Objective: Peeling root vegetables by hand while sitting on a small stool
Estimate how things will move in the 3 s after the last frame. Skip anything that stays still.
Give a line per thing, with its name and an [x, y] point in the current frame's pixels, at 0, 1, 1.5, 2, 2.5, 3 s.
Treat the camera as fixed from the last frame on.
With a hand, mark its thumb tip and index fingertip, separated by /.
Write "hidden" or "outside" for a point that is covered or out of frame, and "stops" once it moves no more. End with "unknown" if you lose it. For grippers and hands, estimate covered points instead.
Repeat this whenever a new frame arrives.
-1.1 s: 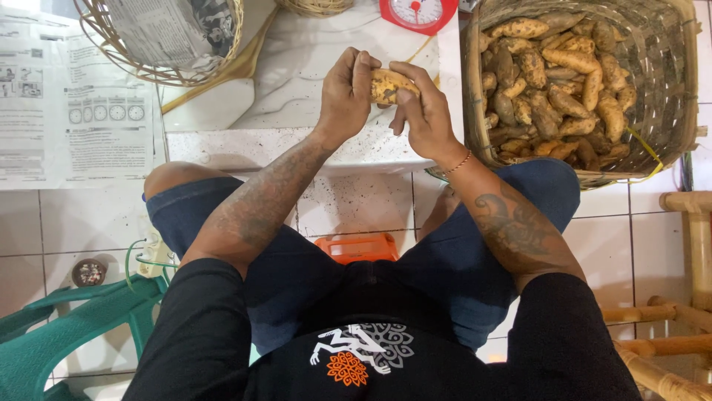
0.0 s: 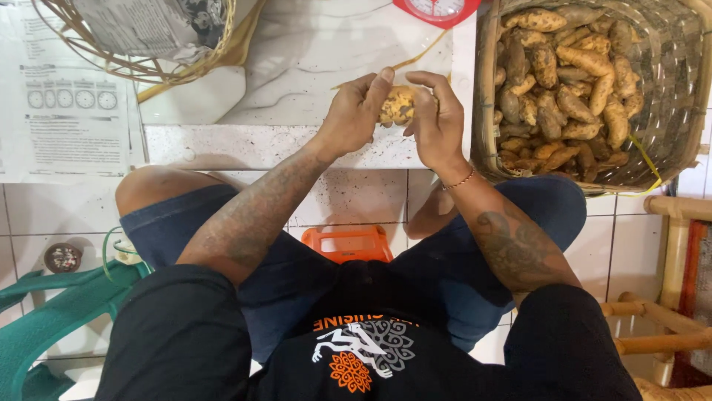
yellow sweet potato: [397, 106] [405, 111] [412, 117] [411, 117] [410, 112] [410, 105]
left hand: [389, 73]/[395, 105] [392, 95]/[403, 114] [418, 141]/[421, 107] [417, 145]/[419, 94] [407, 140]/[411, 85] [404, 135]/[388, 121]
right hand: [425, 90]/[408, 75] [440, 96]/[420, 80] [452, 92]/[418, 91] [450, 83]/[415, 86] [399, 110]/[414, 93] [400, 109]/[413, 102]

